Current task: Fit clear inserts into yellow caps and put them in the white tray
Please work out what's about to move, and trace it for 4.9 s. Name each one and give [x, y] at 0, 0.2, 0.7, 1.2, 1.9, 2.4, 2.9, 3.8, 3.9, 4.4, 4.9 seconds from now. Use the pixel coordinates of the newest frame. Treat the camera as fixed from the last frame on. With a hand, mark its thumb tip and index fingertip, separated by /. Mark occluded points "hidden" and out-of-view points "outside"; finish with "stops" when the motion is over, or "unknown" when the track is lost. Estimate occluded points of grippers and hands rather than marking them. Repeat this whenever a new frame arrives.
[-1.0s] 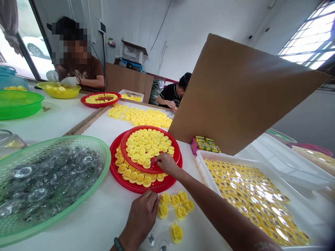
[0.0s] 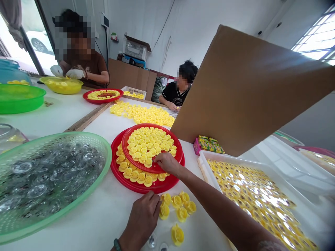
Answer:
yellow cap: [164, 211] [164, 211] [164, 211] [164, 211] [164, 211] [167, 211] [164, 213] [185, 248] stops
yellow cap: [177, 235] [177, 235] [177, 235] [177, 235] [177, 235] [178, 230] [183, 221] stops
clear printed insert: hidden hidden hidden hidden hidden hidden hidden outside [209, 248] [196, 241] [193, 247]
left hand: [158, 200]/[160, 205] [158, 200]/[161, 205] [159, 203]/[162, 206] [159, 201]/[161, 205] [158, 200]/[158, 202] [169, 216]/[169, 208] [164, 217]/[168, 207] [191, 243]/[186, 231] [195, 245]/[193, 237] [195, 243]/[191, 234] [190, 242]/[190, 240]
right hand: [158, 161]/[153, 163] [159, 154]/[155, 155] [158, 150]/[155, 151] [158, 165]/[152, 166] [169, 150]/[166, 148] [173, 239]/[174, 209] outside outside/[203, 248] [212, 250]/[206, 243] [199, 243]/[197, 243] outside/[187, 236]

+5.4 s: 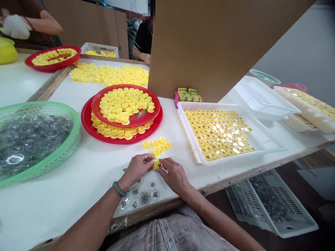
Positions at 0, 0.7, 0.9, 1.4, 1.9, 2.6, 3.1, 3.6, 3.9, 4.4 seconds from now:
yellow cap: [156, 165] [154, 164] [155, 164] [170, 163] [174, 160] stops
yellow cap: [156, 152] [156, 152] [156, 152] [156, 152] [156, 152] [156, 152] [156, 152] [156, 152] [156, 152] [158, 160]
clear printed insert: [157, 164] [155, 164] [156, 164] [174, 160] stops
clear printed insert: hidden hidden hidden [154, 195] [154, 186] [164, 186] [161, 167] [160, 164] [159, 168] [171, 164]
left hand: [155, 161]/[157, 159] [158, 166]/[156, 164] [158, 167]/[156, 163] [154, 158]/[154, 150] [149, 157]/[152, 152] [154, 160]/[155, 159] [160, 165]/[163, 164] [160, 163]/[159, 164] [160, 167]/[158, 170] [155, 158]/[155, 155]
right hand: [158, 169]/[157, 163] [159, 168]/[156, 169] [158, 168]/[158, 171] [171, 166]/[168, 158] [155, 186]/[150, 184] [163, 189]/[163, 185] [162, 169]/[165, 169] [163, 163]/[164, 161] [161, 173]/[158, 167] [166, 169]/[170, 165]

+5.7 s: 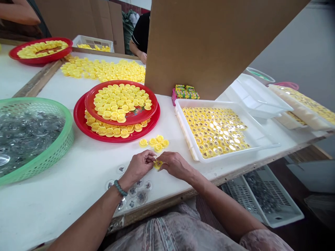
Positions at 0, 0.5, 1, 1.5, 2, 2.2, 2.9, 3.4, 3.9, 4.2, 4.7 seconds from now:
yellow cap: [158, 165] [158, 164] [165, 162] [174, 157] stops
clear printed insert: [158, 163] [158, 163] [166, 162] [173, 157] [173, 157] [173, 157] hidden hidden hidden hidden hidden
clear printed insert: hidden hidden [145, 168] [148, 164] [153, 161] [154, 159] [159, 158] stops
left hand: [154, 163]/[156, 156] [157, 163]/[156, 158] [152, 158]/[151, 153] [145, 166]/[147, 166] [154, 161]/[152, 152] [151, 158]/[154, 155] [160, 160]/[157, 158] [157, 158]/[154, 157] [160, 161]/[156, 158] stops
right hand: [160, 167]/[158, 165] [159, 167]/[159, 165] [165, 166]/[164, 162] [153, 171]/[147, 164] [159, 163]/[154, 161] [164, 166]/[154, 161] [163, 160]/[163, 154] [160, 162]/[161, 156] [161, 157]/[159, 153] [161, 156]/[162, 152] [160, 159]/[160, 158]

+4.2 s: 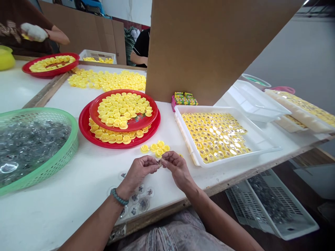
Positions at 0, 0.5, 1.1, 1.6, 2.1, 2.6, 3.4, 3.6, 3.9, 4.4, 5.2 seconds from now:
yellow cap: [160, 153] [160, 153] [160, 153] [162, 156] [162, 172] [160, 170] [160, 174] [160, 172] [160, 174] [165, 171] [163, 170]
clear printed insert: [160, 162] [159, 163] [165, 166] [177, 170] [174, 171] [164, 170] [160, 172] [161, 170] [160, 173] [165, 169] [165, 171]
left hand: [161, 166]/[159, 164] [159, 166]/[158, 164] [165, 166]/[165, 168] [164, 159]/[166, 154] [162, 179]/[168, 169] [158, 172]/[161, 168] [160, 170]/[159, 164] [161, 170]/[158, 165] [158, 171]/[157, 167] [145, 154]/[149, 148] [144, 154]/[146, 149]
right hand: [163, 161]/[163, 157] [162, 164]/[161, 163] [166, 169]/[164, 160] [174, 175]/[175, 166] [172, 177]/[173, 168] [166, 175]/[163, 168] [161, 175]/[158, 174] [162, 174]/[157, 168] [161, 175]/[156, 173] [162, 165]/[162, 166] [157, 151]/[156, 155]

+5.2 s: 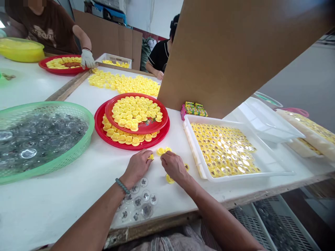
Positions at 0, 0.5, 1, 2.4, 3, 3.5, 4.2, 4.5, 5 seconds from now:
yellow cap: [151, 156] [150, 158] [150, 160] [153, 159] [153, 159] [153, 163] [153, 162] [155, 165] [164, 177]
clear printed insert: [144, 182] [144, 182] [154, 178] [159, 163] [161, 169] [163, 168] [153, 162] [154, 164] [163, 176]
left hand: [152, 158]/[154, 154] [152, 160]/[153, 157] [152, 161]/[151, 156] [157, 164]/[156, 166] [162, 170]/[162, 170] [150, 165]/[153, 158] [147, 163]/[154, 161] [153, 163]/[152, 163] [159, 171]/[156, 170]
right hand: [164, 157]/[163, 161] [155, 179]/[147, 179] [155, 178]/[151, 175] [162, 168]/[160, 159] [158, 174]/[159, 164] [160, 172]/[160, 163] [154, 166]/[155, 165] [154, 168]/[155, 167] [161, 178]/[165, 176]

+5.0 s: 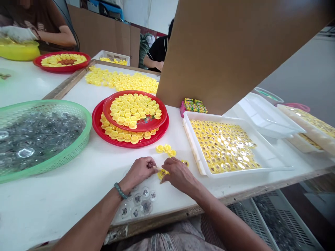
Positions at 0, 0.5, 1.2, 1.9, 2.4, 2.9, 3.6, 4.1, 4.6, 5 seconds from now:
yellow cap: [160, 149] [150, 155] [148, 158] [152, 160] [156, 162] [152, 159] [152, 159] [151, 160] [152, 161] [154, 165]
clear printed insert: hidden [152, 197] [152, 197] [160, 196] [163, 190] [160, 171] [158, 159] [152, 159] [152, 160] [154, 164]
left hand: [158, 168]/[155, 167] [151, 159]/[148, 147] [151, 163]/[151, 154] [153, 164]/[152, 155] [157, 164]/[157, 162] [160, 171]/[160, 173] [148, 156]/[149, 153] [149, 159]/[152, 156] [152, 160]/[152, 157] [154, 161]/[152, 161]
right hand: [160, 175]/[164, 173] [153, 159]/[151, 157] [153, 202]/[149, 200] [162, 199]/[159, 196] [164, 190]/[164, 191] [159, 171]/[163, 173] [155, 162]/[155, 156] [155, 162]/[151, 163] [154, 162]/[152, 163] [154, 167]/[151, 165]

